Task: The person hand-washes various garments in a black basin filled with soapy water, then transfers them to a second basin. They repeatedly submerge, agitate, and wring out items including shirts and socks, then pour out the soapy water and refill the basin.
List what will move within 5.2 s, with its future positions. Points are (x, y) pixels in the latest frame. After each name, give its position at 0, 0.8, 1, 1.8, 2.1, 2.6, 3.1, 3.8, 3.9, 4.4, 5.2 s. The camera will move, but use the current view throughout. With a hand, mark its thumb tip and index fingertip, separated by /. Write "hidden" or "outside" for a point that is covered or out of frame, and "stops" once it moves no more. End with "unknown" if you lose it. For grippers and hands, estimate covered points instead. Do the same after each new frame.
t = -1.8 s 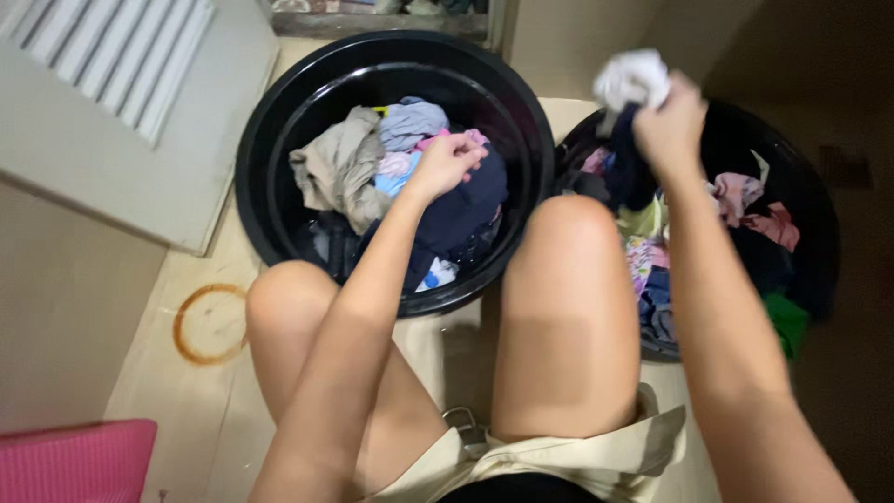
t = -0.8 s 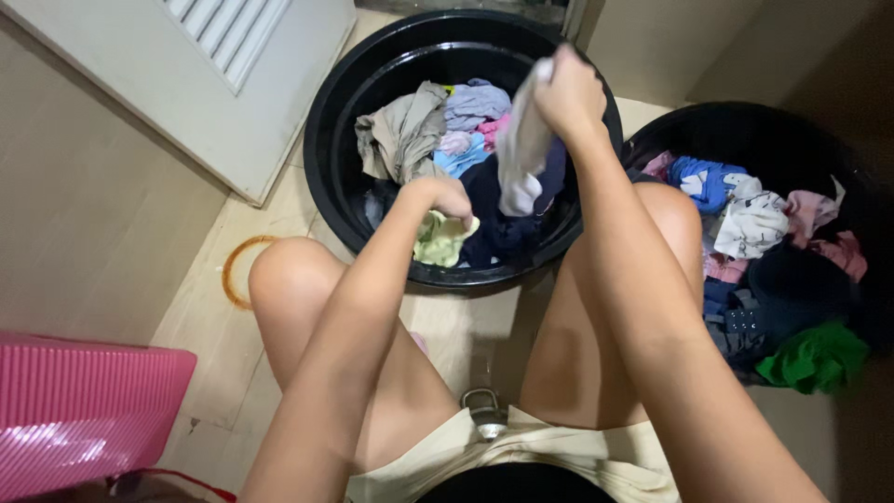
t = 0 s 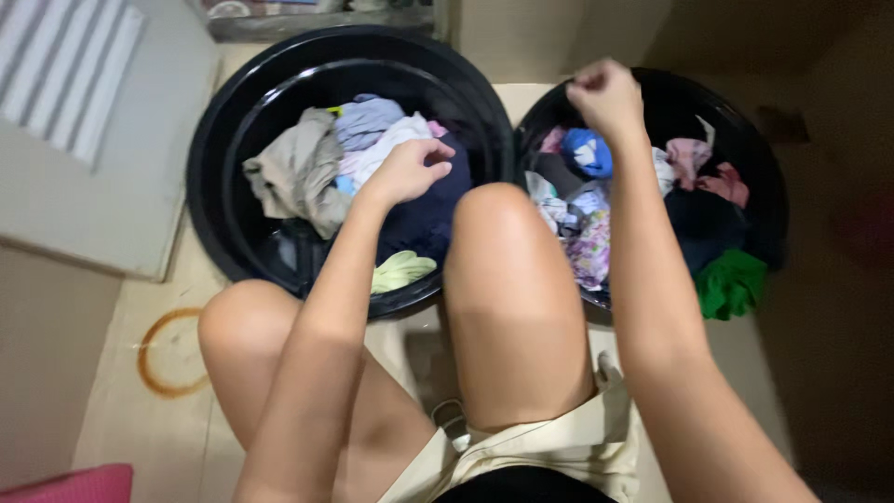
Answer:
bright blue garment: (587, 151) (615, 132) (626, 78) (290, 174) (284, 216) (214, 157) (267, 214) stops
white printed garment: (661, 170) (630, 175) (632, 139) (362, 211) (407, 213) (398, 215) (377, 161) (371, 130) stops
black garment: hidden hidden hidden hidden hidden hidden hidden hidden hidden (659, 114) (685, 97)
left hand: (446, 168)/(449, 154) (459, 173)/(463, 165) (456, 168)/(461, 158) (227, 170)/(225, 177) (172, 156)/(181, 168) (114, 113)/(108, 104) (300, 195)/(285, 196) (368, 170)/(360, 177) (390, 164)/(385, 173) (461, 170)/(460, 173) (448, 162)/(450, 162)
right hand: (570, 86)/(582, 77) (620, 140)/(644, 136) (644, 92)/(648, 81) (291, 154)/(308, 168) (344, 198)/(374, 180) (341, 187)/(366, 174) (321, 101)/(328, 85) (371, 89)/(371, 69) (434, 78)/(433, 58) (580, 133)/(622, 76) (698, 78)/(701, 82)

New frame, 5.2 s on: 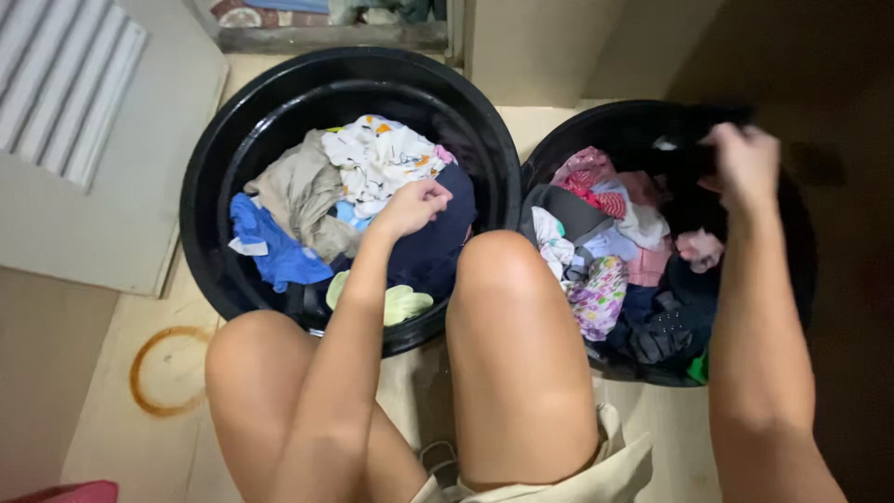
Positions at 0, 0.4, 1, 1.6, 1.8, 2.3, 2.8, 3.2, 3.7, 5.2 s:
black garment: (698, 151) (543, 139) (376, 262) (364, 250) stops
bunch of gray bra, lavender and white clothes: (573, 226) (573, 226) (573, 226) (573, 226) (573, 226) (573, 226) (573, 226) (571, 220) (609, 129) (370, 208)
left hand: (445, 200)/(448, 199) (433, 209)/(423, 169) (289, 269)/(287, 256) (395, 286)/(380, 239) (412, 297)/(397, 257) (437, 217)/(430, 208) (447, 213)/(449, 215) (437, 213)/(440, 213) (430, 212)/(433, 212) (389, 310)/(372, 301)
right hand: (714, 133)/(716, 136) outside/(654, 20) (464, 118)/(497, 152) (440, 160)/(454, 160) (435, 165)/(449, 169) (557, 215)/(584, 182) (531, 277)/(548, 218) (578, 233)/(589, 215) (646, 100)/(651, 82) (408, 179)/(425, 166)

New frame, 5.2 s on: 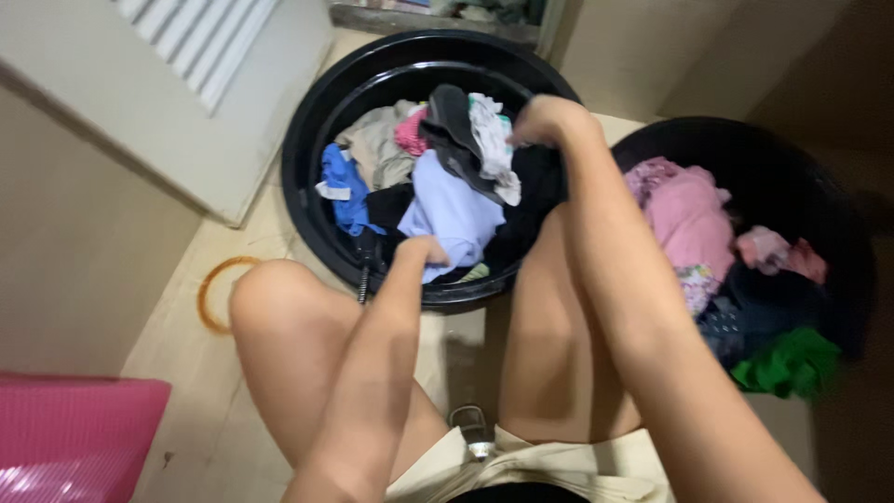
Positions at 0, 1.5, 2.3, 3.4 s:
bunch of dark teal, gray and green clothes: (765, 317) (794, 224) (502, 163) (503, 170)
left hand: (453, 268)/(435, 260) (488, 161)/(486, 166) (478, 212)/(461, 182) (482, 243)/(473, 243)
right hand: (506, 141)/(522, 133) (830, 220)/(859, 201) (539, 161)/(528, 144) (649, 288)/(721, 286)

